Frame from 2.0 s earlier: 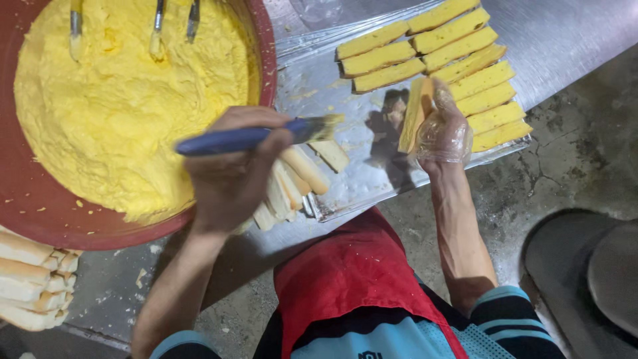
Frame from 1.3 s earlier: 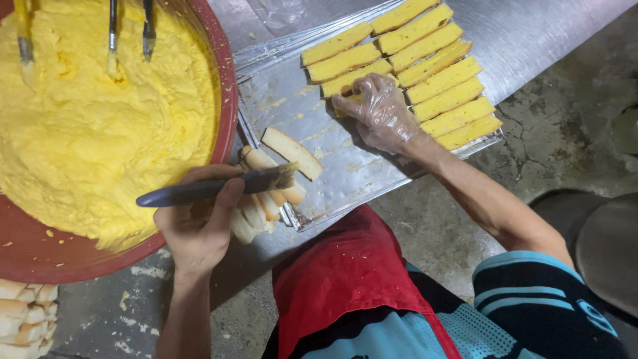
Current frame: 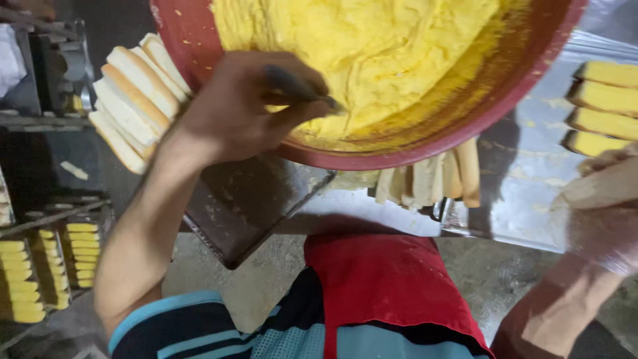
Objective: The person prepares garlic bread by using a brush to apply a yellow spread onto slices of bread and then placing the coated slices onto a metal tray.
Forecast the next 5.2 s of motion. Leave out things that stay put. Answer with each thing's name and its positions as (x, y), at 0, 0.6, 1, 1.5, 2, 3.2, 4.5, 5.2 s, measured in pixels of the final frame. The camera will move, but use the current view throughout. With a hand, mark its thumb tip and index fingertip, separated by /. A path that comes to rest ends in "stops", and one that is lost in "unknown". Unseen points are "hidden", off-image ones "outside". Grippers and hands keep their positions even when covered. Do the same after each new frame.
blue-handled brush: (302, 90) (341, 58) (484, 125) (500, 177) outside (343, 106) (454, 196) (463, 210)
bread slice: (601, 185) (615, 161) (532, 109) (554, 84) (529, 108) (592, 149) (585, 83) (551, 94)
left hand: (322, 113)/(322, 99) (347, 37)/(350, 39) (516, 135)/(534, 107) (529, 172)/(547, 157) outside (358, 130)/(352, 120) (483, 215)/(496, 205) (482, 206)/(504, 193)
right hand: (637, 189)/outside outside/(609, 142) (556, 91)/(533, 56) (566, 80)/(537, 47) (558, 86)/(510, 59) outside/(602, 114) (624, 65)/(567, 31) (594, 84)/(535, 66)

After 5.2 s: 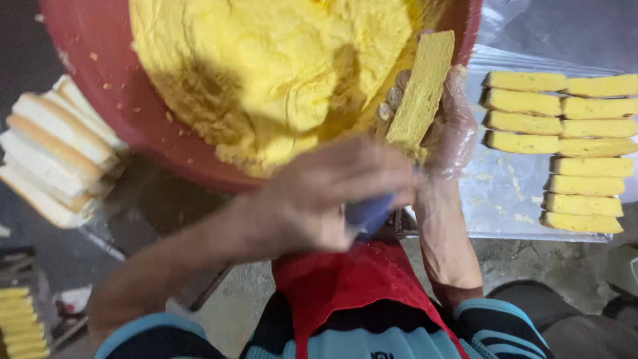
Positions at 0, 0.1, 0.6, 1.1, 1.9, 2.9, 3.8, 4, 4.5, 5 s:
blue-handled brush: (384, 194) (378, 87) (247, 140) (271, 118) (364, 100) (353, 168) (280, 100) (383, 173) (407, 189) (418, 171)
bread slice: (421, 90) (401, 112) (433, 88) (468, 103) (411, 116) (428, 90) (456, 114) (445, 108) (445, 105) (432, 111)
left hand: (398, 188)/(409, 173) (397, 133)/(399, 119) (300, 151)/(294, 138) (283, 137)/(273, 132) (383, 116)/(376, 93) (385, 184)/(392, 175) (301, 112)/(302, 100) (400, 180)/(404, 166) (421, 196)/(431, 167) (436, 160)/(439, 145)
right hand: (464, 76)/(422, 68) (456, 83)/(411, 76) (471, 64)/(427, 38) (520, 73)/(477, 58) (450, 93)/(414, 63) (505, 64)/(438, 32) (536, 97)/(464, 78) (499, 81)/(446, 62) (483, 83)/(455, 49) (466, 99)/(437, 79)

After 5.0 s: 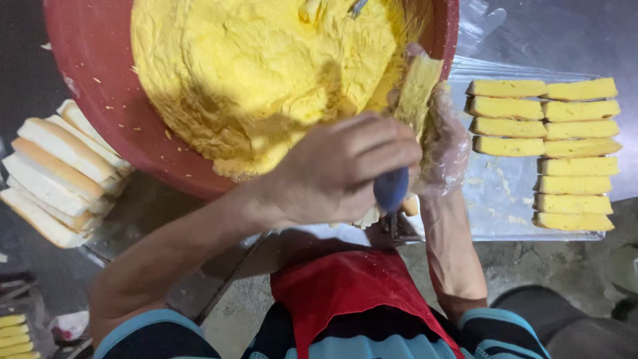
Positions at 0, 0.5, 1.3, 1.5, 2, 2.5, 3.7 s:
blue-handled brush: (399, 160) (331, 44) (344, 183) (350, 155) (377, 165) (355, 163) (488, 219)
bread slice: (417, 105) (397, 127) (487, 150) (514, 173) (511, 167) (512, 168) (504, 156)
left hand: (415, 148)/(417, 133) (355, 68)/(359, 63) (378, 190)/(378, 171) (372, 160)/(373, 145) (392, 163)/(397, 151) (368, 171)/(371, 154) (517, 218)/(526, 215)
right hand: (447, 91)/(419, 73) (415, 101)/(386, 82) (537, 136)/(496, 105) (591, 178)/(546, 142) (536, 191)/(553, 185) (483, 182)/(510, 165) outside

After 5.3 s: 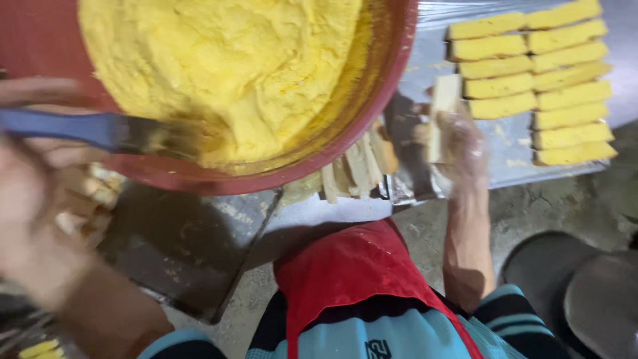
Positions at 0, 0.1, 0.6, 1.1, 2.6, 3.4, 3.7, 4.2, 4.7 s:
blue-handled brush: (105, 131) (97, 129) (237, 136) (211, 66) (355, 166) (352, 187) (208, 77) (206, 105) (372, 188)
bread slice: (444, 118) (447, 109) (455, 95) (394, 82) (371, 55) (386, 57) (427, 64) (450, 86) (413, 74)
left hand: (3, 90)/(52, 86) (72, 104)/(100, 96) (255, 150)/(245, 139) (226, 71)/(224, 51) (369, 148)/(377, 141) (362, 190)/(372, 175) (244, 102)/(239, 90) (229, 116)/(229, 111) (379, 182)/(394, 175)
right hand: (449, 119)/(437, 92) (470, 108)/(446, 94) (485, 83)/(456, 65) (436, 62)/(399, 46) (402, 41)/(371, 28) (421, 46)/(390, 25) (476, 59)/(421, 46) (498, 69)/(443, 63) (462, 54)/(419, 49)

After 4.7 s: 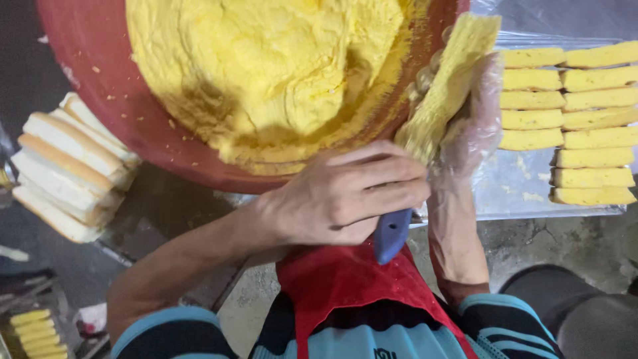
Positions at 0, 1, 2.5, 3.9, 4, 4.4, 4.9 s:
blue-handled brush: (404, 194) (315, 33) (426, 40) (432, 19) (428, 6) (410, 181) (421, 214)
bread slice: (449, 88) (420, 124) (428, 114) (425, 114) (428, 115) (435, 107) (470, 123)
left hand: (411, 189)/(429, 183) (268, 34)/(264, 29) (442, 85)/(441, 73) (453, 13)/(448, 5) outside (435, 178)/(443, 180) (439, 217)/(453, 202)
right hand: (502, 72)/(458, 64) (471, 104)/(438, 91) (468, 96)/(446, 77) (472, 88)/(424, 75) (443, 101)/(418, 72) (457, 92)/(436, 57) (500, 99)/(481, 68)

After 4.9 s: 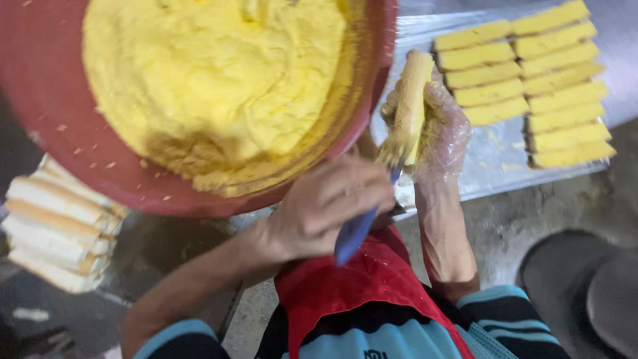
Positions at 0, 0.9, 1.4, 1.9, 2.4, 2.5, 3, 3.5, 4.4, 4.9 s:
blue-handled brush: (371, 204) (316, 174) (299, 179) (169, 179) (189, 158) (212, 151) (164, 110) (258, 35) (300, 191) (309, 215)
bread slice: (412, 108) (529, 147) (516, 137) (465, 135) stops
bread slice: hidden (398, 159) (398, 159) (366, 159) (411, 131) (410, 125) (344, 122) (321, 121) (340, 96) (339, 97)
left hand: (391, 204)/(395, 187) (341, 175)/(342, 163) (324, 182)/(319, 161) (210, 165)/(201, 153) (205, 170)/(200, 163) (225, 170)/(209, 171) (192, 120)/(193, 100) (299, 83)/(291, 68) (324, 187)/(327, 167) (335, 207)/(333, 194)
right hand: (437, 79)/(414, 53) (479, 173)/(526, 152) (462, 154)/(520, 143) (361, 168)/(368, 129) (436, 125)/(424, 109) (439, 120)/(420, 116) (383, 98)/(350, 83) (348, 100)/(321, 84) (378, 70)/(347, 55) (376, 72)/(344, 52)

